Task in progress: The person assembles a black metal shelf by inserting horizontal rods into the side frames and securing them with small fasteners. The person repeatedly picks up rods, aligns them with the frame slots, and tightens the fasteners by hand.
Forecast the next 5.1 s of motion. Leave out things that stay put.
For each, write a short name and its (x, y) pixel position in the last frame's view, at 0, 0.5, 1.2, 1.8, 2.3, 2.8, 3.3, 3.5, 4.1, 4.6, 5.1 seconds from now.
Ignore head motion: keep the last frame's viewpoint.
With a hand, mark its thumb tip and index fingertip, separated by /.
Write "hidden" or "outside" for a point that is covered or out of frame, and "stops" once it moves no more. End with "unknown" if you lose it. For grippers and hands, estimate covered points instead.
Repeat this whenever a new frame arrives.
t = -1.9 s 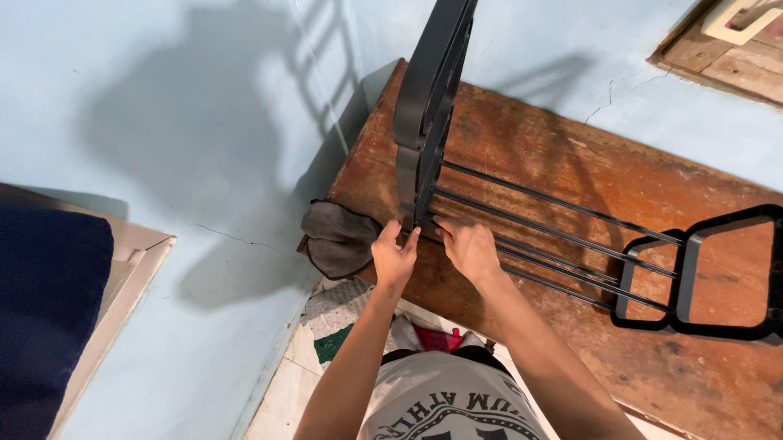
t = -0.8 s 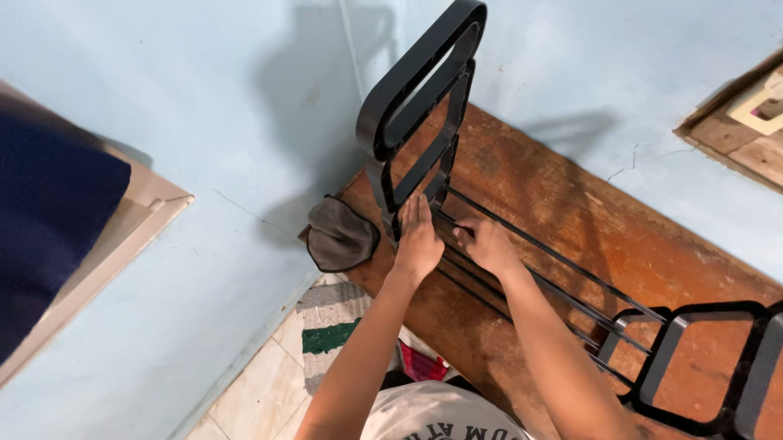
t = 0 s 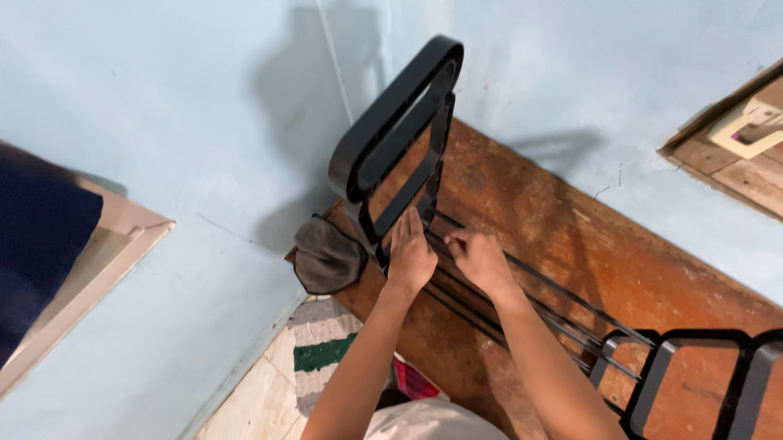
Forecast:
left hand: (423, 244)/(411, 208) (422, 205)/(418, 192) (424, 204)/(420, 201) (357, 278)/(365, 272) (387, 233)/(393, 232) (402, 244)/(395, 222) (363, 263)/(369, 248) (380, 269)/(374, 249) (385, 262)/(377, 248) (384, 265)/(372, 246) (386, 267)/(378, 256)
right hand: (453, 243)/(450, 235) (449, 217)/(449, 226) (445, 214)/(450, 219) (426, 240)/(426, 236) (424, 241)/(425, 236) (424, 241)/(425, 245) (412, 256)/(415, 248) (408, 268)/(410, 260) (407, 264)/(407, 254) (408, 267)/(411, 261) (409, 270)/(409, 263)

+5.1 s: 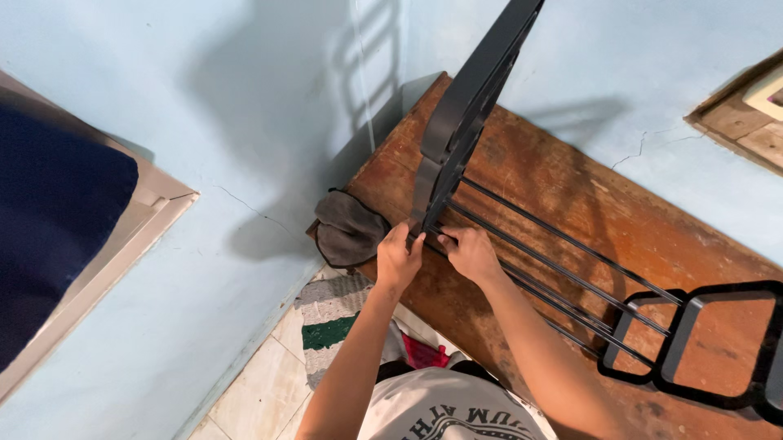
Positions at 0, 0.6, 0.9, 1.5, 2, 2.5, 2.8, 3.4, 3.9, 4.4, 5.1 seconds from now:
left hand: (423, 235)/(414, 224) (450, 249)/(456, 233) (449, 224)/(444, 191) (448, 228)/(437, 191) (454, 197)/(443, 167) (455, 176)/(442, 170) (454, 180)/(441, 184) (455, 181)/(449, 167) (511, 246)/(518, 217) (565, 290)/(584, 268) (630, 359)/(615, 360)
right hand: (443, 238)/(442, 232) (476, 214)/(476, 205) (476, 216)/(474, 219) (471, 215)/(471, 214) (480, 193)/(478, 190) (473, 179)/(474, 187) (474, 182)/(475, 190) (477, 182)/(479, 189) (536, 249)/(561, 224) (583, 309)/(608, 291) (639, 380)/(652, 383)

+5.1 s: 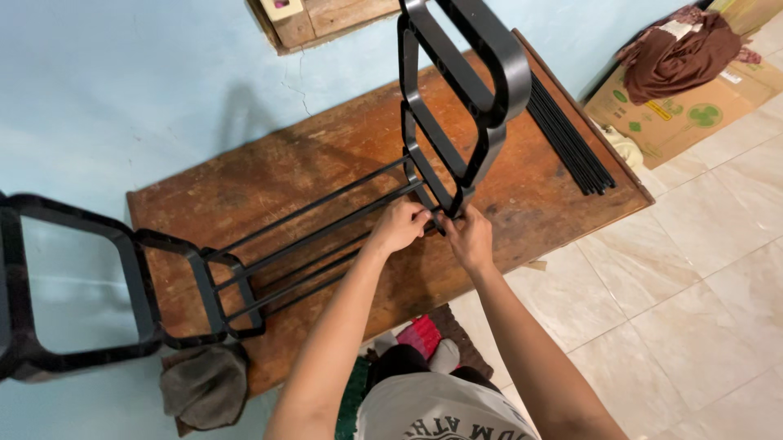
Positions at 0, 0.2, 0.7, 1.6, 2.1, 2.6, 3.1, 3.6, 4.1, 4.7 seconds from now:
left hand: (427, 213)/(427, 221) (431, 209)/(431, 220) (429, 208)/(427, 222) (408, 187)/(408, 202) (408, 183)/(410, 195) (396, 159)/(398, 165) (406, 154)/(399, 172) (358, 208)/(354, 190) (317, 273)/(316, 260) (241, 318)/(217, 316)
right hand: (442, 218)/(449, 209) (445, 216)/(451, 202) (445, 215)/(451, 201) (445, 217)/(459, 196) (416, 215)/(420, 204) (414, 151)/(428, 134) (422, 154)/(428, 140) (367, 225)/(370, 194) (356, 237)/(354, 213) (260, 299)/(256, 286)

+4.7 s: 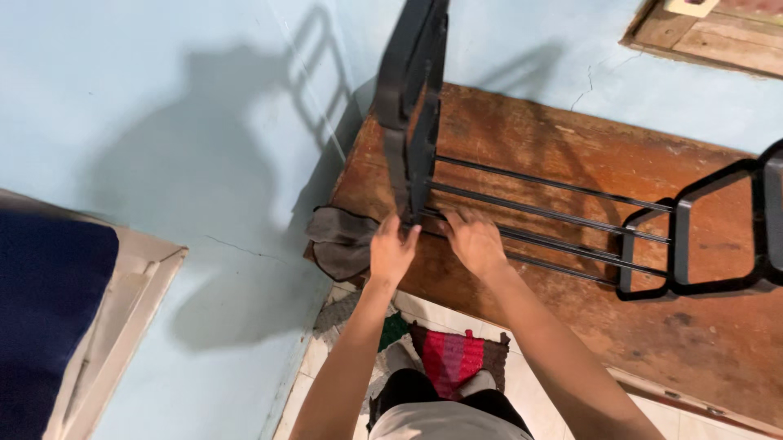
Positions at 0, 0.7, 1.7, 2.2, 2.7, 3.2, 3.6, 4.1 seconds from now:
left hand: (415, 224)/(401, 207) (421, 223)/(408, 198) (449, 220)/(453, 223) (451, 212)/(459, 217) (456, 230)/(463, 230) (564, 303)/(569, 303) (674, 346)/(677, 345) outside
right hand: (442, 224)/(446, 211) (439, 222)/(433, 207) (455, 187)/(458, 192) (452, 188)/(456, 198) (480, 186)/(477, 179) (633, 319)/(630, 310) (777, 393)/(771, 382) outside

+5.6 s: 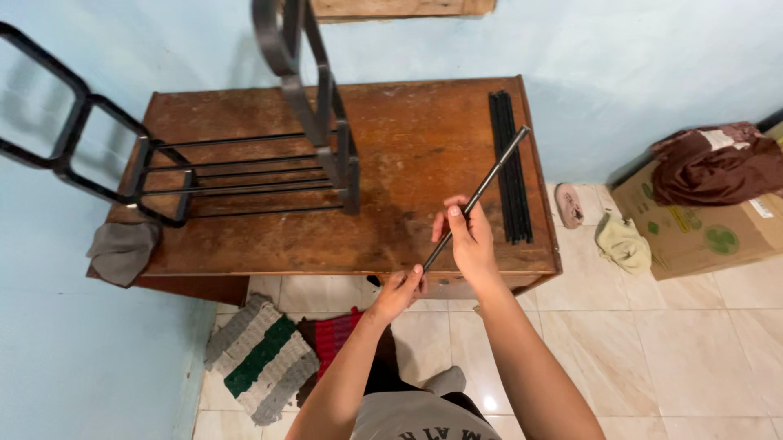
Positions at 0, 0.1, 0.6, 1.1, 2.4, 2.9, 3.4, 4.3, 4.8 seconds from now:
black metal rod: (475, 200) (452, 207) (237, 285) (200, 279) (208, 151) (212, 138) (204, 123) (206, 109) (203, 110)
left hand: (420, 265)/(423, 289) (400, 268)/(409, 274) (177, 246)/(185, 230) (150, 247)/(164, 239) (169, 150)/(176, 159) (193, 129)/(211, 132) (284, 102)/(296, 101) (291, 85)/(298, 98) (296, 86)/(304, 95)
right hand: (452, 210)/(445, 205) (427, 213)/(424, 215) (240, 291)/(255, 287) (176, 284)/(195, 274) (244, 137)/(258, 130) (261, 125)/(263, 130) (257, 111)/(260, 114) (278, 86)/(293, 64) (297, 95)/(310, 80)

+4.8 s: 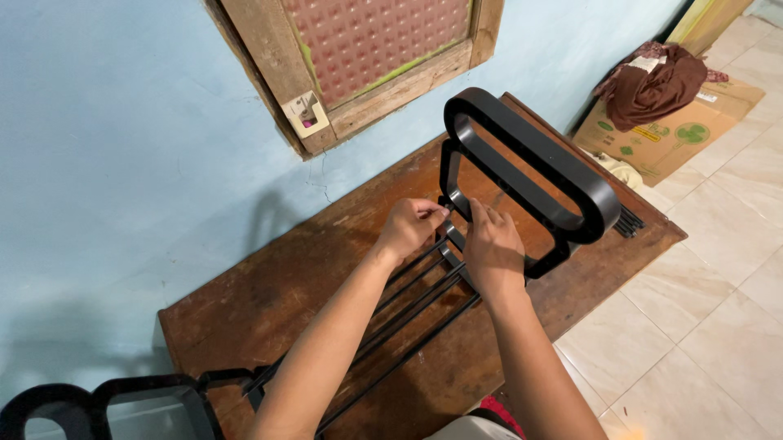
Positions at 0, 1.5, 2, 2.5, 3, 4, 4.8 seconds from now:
black metal rod: (351, 297) (335, 299) (338, 301) (340, 303) (343, 307) (331, 306) (341, 295)
left hand: (446, 212)/(448, 216) (445, 209)/(435, 238) (446, 212)/(437, 234) (447, 206)/(434, 236) (447, 211)/(438, 243) (444, 213)/(432, 237) (359, 274)/(363, 264)
right hand: (476, 223)/(478, 200) (477, 224)/(478, 204) (476, 223)/(478, 202) (469, 221)/(474, 207) (471, 221)/(476, 203) (475, 223)/(477, 214) (381, 260)/(372, 245)

